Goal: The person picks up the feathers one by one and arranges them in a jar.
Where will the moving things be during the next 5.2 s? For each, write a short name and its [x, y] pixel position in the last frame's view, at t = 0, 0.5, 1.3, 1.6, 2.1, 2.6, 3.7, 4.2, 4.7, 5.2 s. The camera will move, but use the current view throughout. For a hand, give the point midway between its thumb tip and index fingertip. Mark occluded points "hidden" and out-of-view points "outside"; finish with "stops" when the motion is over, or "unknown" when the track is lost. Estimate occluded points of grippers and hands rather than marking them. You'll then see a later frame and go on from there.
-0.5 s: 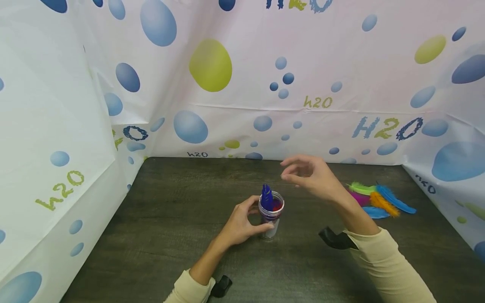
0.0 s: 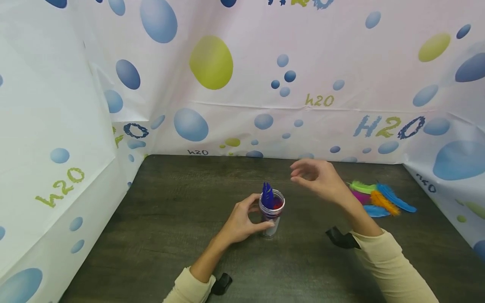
fluffy magenta feather: [361, 199] [361, 199] [361, 199] [361, 199] [361, 199] [361, 199] [361, 199] [353, 215] stops
right hand: [292, 175] [310, 176] [339, 185] [347, 186] [357, 190] [356, 199] [354, 193] [354, 191] stops

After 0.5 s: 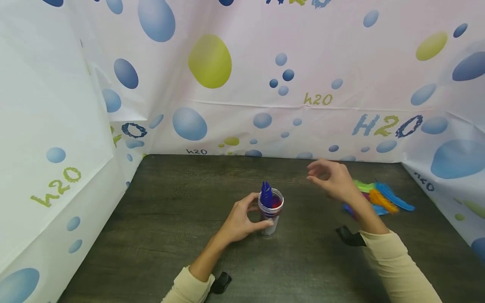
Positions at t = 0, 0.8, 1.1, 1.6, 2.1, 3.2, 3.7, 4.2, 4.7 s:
fluffy magenta feather: [358, 198] [358, 198] [358, 198] [358, 198] [358, 198] [358, 198] [350, 213] stops
right hand: [309, 175] [338, 184] [345, 185] [355, 188] [355, 198] [353, 192] [353, 190] stops

